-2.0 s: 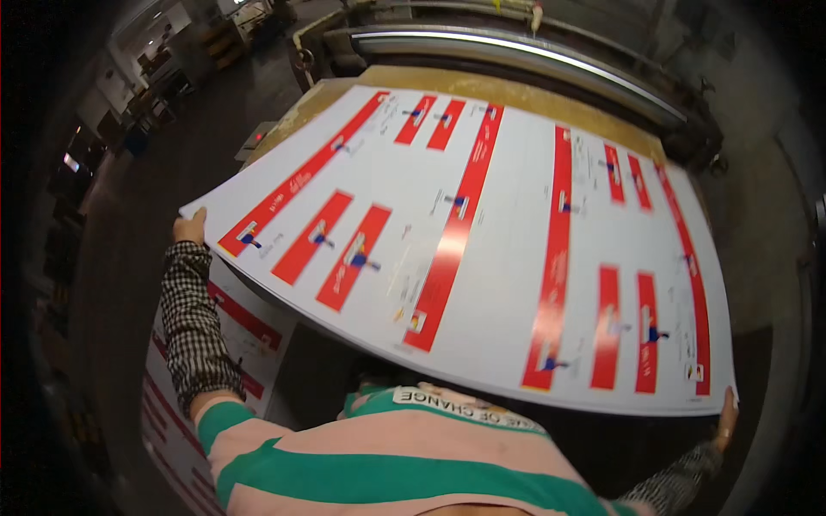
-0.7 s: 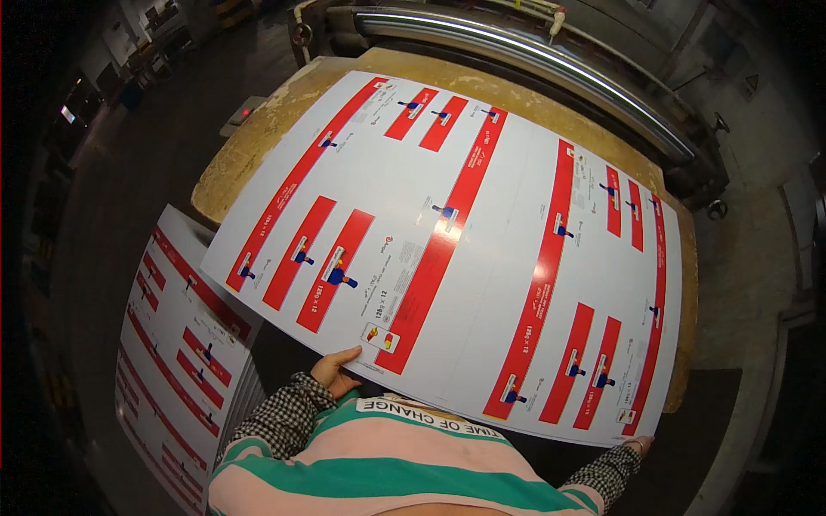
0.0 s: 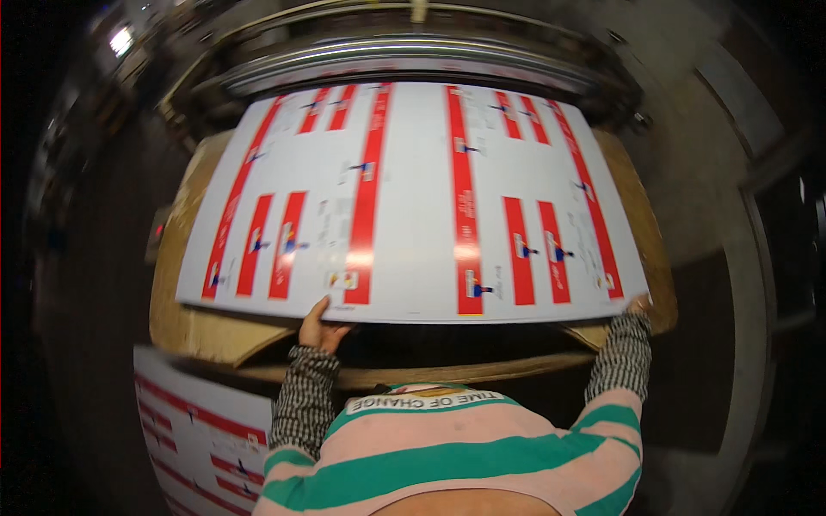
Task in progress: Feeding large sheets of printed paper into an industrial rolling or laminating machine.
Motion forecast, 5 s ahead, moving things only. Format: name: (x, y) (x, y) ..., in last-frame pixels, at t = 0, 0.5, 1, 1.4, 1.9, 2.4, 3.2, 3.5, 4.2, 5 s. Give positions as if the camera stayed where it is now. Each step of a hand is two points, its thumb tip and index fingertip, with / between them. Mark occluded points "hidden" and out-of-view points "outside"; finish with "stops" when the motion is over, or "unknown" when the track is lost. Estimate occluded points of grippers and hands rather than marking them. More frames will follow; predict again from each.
stack of red and white printed sheets: (413, 187) (444, 180) (404, 206) (392, 203) (378, 329) (360, 341) (327, 310) (332, 318) (315, 242) (323, 337)
red and white printed sheet: hidden hidden hidden hidden hidden hidden (336, 241) (332, 211) (303, 138) hidden
left hand: (326, 298)/(335, 291) (343, 290)/(349, 285) (327, 316)/(329, 311) (322, 322)/(321, 309) (314, 340)/(319, 330) (313, 332)/(320, 322) (315, 321)/(321, 312) (311, 308)/(319, 302) (294, 333)/(301, 328) (303, 330)/(311, 324)
right hand: (636, 291)/(637, 306) (648, 291)/(638, 306) (647, 300)/(643, 316) (412, 323)/(410, 272) (383, 335)/(382, 332) (383, 328)/(380, 321) (367, 305)/(364, 297) (361, 312)/(355, 297) (346, 345)/(328, 302) (353, 330)/(349, 311)

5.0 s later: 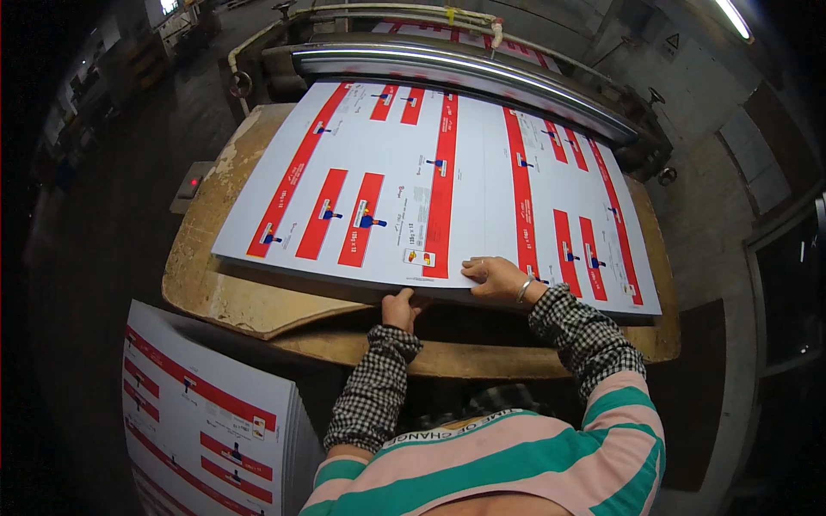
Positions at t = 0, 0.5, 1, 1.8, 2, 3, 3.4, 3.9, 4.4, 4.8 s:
stack of red and white printed sheets: (432, 294) (482, 185) (498, 159) (519, 163) (494, 201) (452, 290) (483, 255) (459, 283) (473, 258) (483, 184)
red and white printed sheet: (475, 181) (493, 93) hidden hidden hidden hidden hidden hidden hidden hidden
red and white printed sheet: hidden hidden hidden hidden hidden (524, 174) (502, 142) hidden hidden hidden
red and white printed sheet: hidden hidden hidden hidden hidden hidden hidden (526, 183) (493, 128) (489, 91)
left hand: (414, 285)/(419, 281) (427, 271)/(429, 268) (438, 263)/(439, 260) (447, 257)/(447, 253) (428, 282)/(427, 275) (432, 289)/(433, 280) (434, 287)/(434, 284) (439, 289)/(437, 286) (427, 261)/(430, 262) (424, 276)/(425, 272)
right hand: (475, 284)/(467, 268) (606, 406)/(601, 418) (512, 431)/(519, 437) (554, 445)/(553, 446) (554, 420)/(556, 421) (514, 286)/(515, 282) (488, 259)/(491, 236) (527, 270)/(521, 265) (493, 235)/(486, 223) (504, 294)/(486, 249)

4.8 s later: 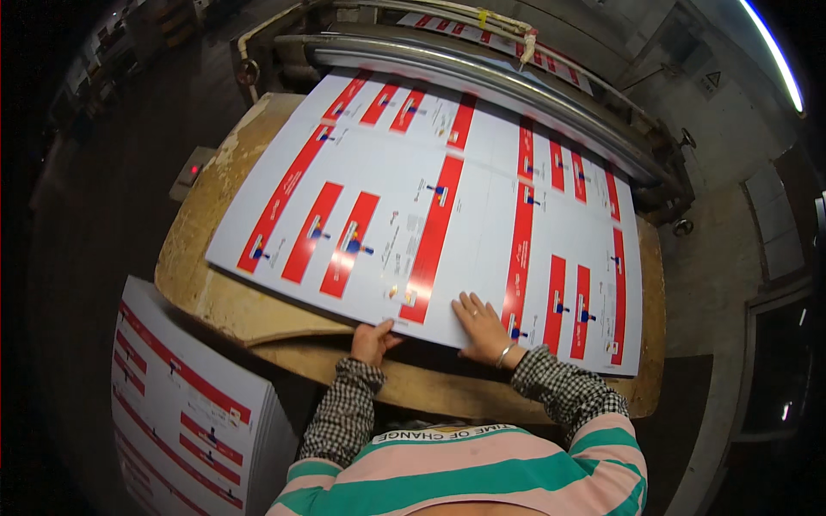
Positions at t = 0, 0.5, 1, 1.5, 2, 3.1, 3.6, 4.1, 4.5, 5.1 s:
stack of red and white printed sheets: (467, 239) (448, 351) (492, 311) (443, 340) (444, 345) (453, 349) (435, 369) (423, 366) (476, 310) (412, 370)
red and white printed sheet: hidden (535, 279) (549, 215) hidden hidden hidden hidden hidden hidden hidden
red and white printed sheet: hidden hidden hidden (537, 276) (503, 229) hidden hidden hidden hidden hidden
red and white printed sheet: hidden hidden hidden hidden hidden (520, 245) (545, 190) hidden hidden hidden
red and white printed sheet: hidden hidden hidden hidden hidden hidden (512, 282) (501, 273) (508, 210) hidden
left hand: (389, 325)/(392, 319) (388, 350)/(391, 340) (427, 347)/(425, 341) (419, 354)/(422, 343) (398, 340)/(399, 334) (399, 337)/(403, 333) (407, 367)/(410, 357) (395, 348)/(402, 340) (401, 363)/(403, 355) (396, 363)/(399, 359)
right hand: (464, 354)/(456, 308) (490, 368)/(489, 361) (488, 346)/(495, 317) (510, 350)/(509, 345) (481, 324)/(482, 312) (478, 334)/(479, 323) (480, 367)/(475, 351) (478, 364)/(470, 347) (452, 382)/(453, 338) (472, 382)/(466, 367)

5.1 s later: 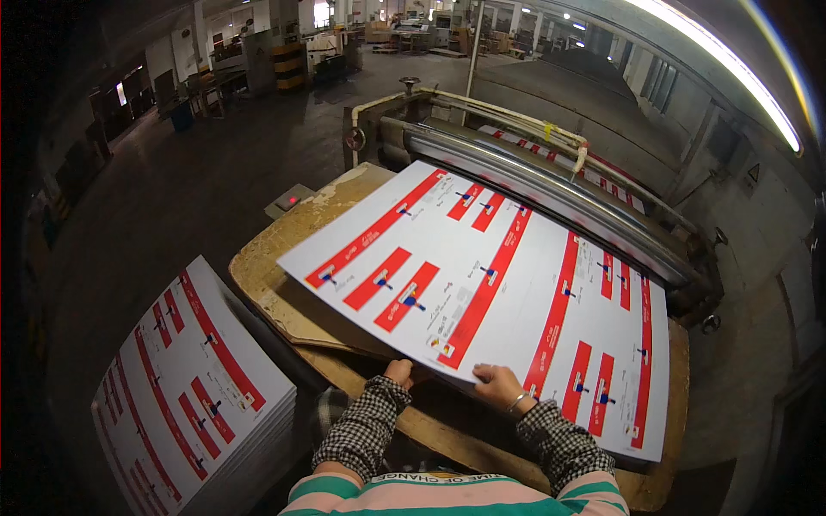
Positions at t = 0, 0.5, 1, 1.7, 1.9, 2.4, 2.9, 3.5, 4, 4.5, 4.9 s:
stack of red and white printed sheets: (432, 374) (497, 330) (451, 360) (442, 366) (445, 345) (466, 350) (449, 345) (469, 351) (457, 353) (457, 365) (506, 315)
red and white printed sheet: (516, 290) (537, 255) hidden hidden hidden hidden hidden hidden hidden hidden hidden
red and white printed sheet: hidden hidden (543, 267) (558, 221) (558, 221) hidden hidden hidden hidden hidden hidden
red and white printed sheet: hidden hidden hidden (515, 303) (526, 273) (537, 260) (552, 217) hidden hidden hidden hidden
red and white printed sheet: hidden hidden hidden hidden hidden hidden (525, 273) (543, 259) (554, 229) hidden hidden
red and white printed sheet: hidden hidden hidden hidden hidden hidden hidden hidden (527, 281) (531, 281) (549, 243)
left hand: (421, 362)/(424, 363) (423, 360)/(426, 357) (425, 345)/(432, 340) (426, 355)/(432, 353) (425, 348)/(430, 345) (426, 344)/(431, 347) (426, 344)/(432, 343) (427, 346)/(431, 347) (424, 351)/(431, 346) (428, 343)/(433, 345) (427, 352)/(431, 350)
right hand: (480, 382)/(478, 370) (464, 375)/(473, 352) (484, 357)/(483, 351) (475, 376)/(474, 357) (490, 343)/(493, 344) (484, 339)/(489, 336) (489, 347)/(487, 341) (491, 343)/(500, 338) (489, 353)/(485, 346) (486, 361)/(486, 352) (466, 383)/(468, 349)

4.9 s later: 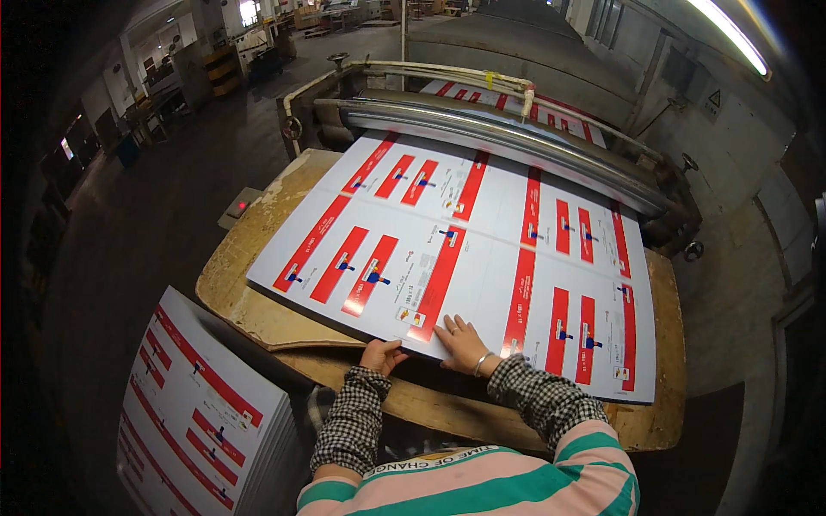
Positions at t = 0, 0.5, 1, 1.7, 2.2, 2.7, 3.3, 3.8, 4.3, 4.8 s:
stack of red and white printed sheets: (471, 284) (418, 354) (462, 296) (431, 345) (419, 340) (416, 360) (416, 338) (423, 344) (470, 280) (407, 354)
red and white printed sheet: hidden (483, 256) (500, 217) hidden hidden hidden hidden hidden hidden hidden
red and white printed sheet: hidden hidden hidden (485, 249) (506, 199) hidden hidden hidden hidden hidden
red and white printed sheet: hidden hidden hidden hidden (480, 270) (470, 274) (497, 200) hidden hidden hidden
red and white printed sheet: hidden hidden hidden hidden hidden hidden (475, 267) (481, 248) (496, 202) hidden
right hand: (443, 363)/(438, 328) (451, 355)/(447, 344) (443, 371)/(438, 331) (460, 330)/(458, 325) (455, 337)/(451, 321) (451, 351)/(447, 341) (451, 336)/(446, 326) (451, 335)/(447, 326) (445, 364)/(437, 331) (444, 351)/(438, 341)

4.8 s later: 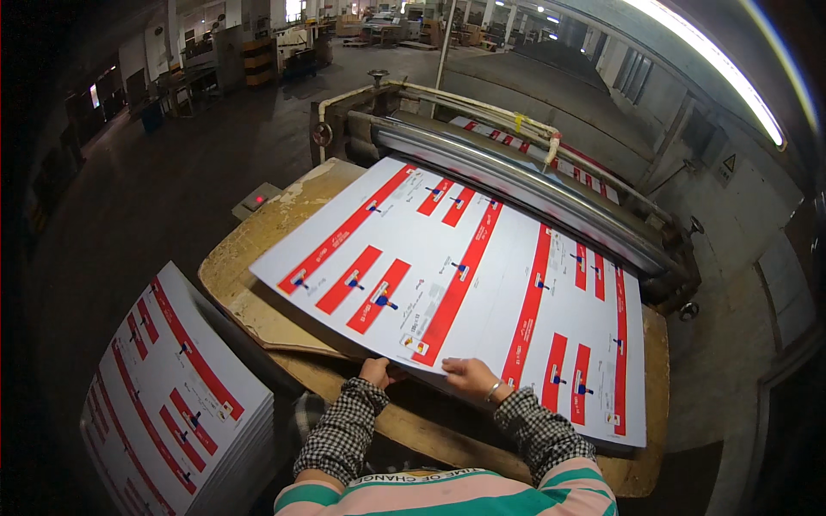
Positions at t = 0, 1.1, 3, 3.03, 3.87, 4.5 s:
stack of red and white printed sheets: (413, 374) (417, 372) (462, 358) (462, 358) (500, 303) (433, 359)
red and white printed sheet: hidden hidden (533, 276) (535, 272) (534, 230) hidden
left hand: (395, 353)/(401, 351) (398, 355)/(405, 354) (421, 334)/(422, 334) (420, 334)/(419, 334) (411, 339)/(414, 339) (406, 336)/(412, 337)
right hand: (451, 375)/(447, 365) (455, 372)/(449, 363) (483, 336)/(483, 335) (484, 333)/(487, 332) (457, 376)/(457, 338) (463, 352)/(460, 347)

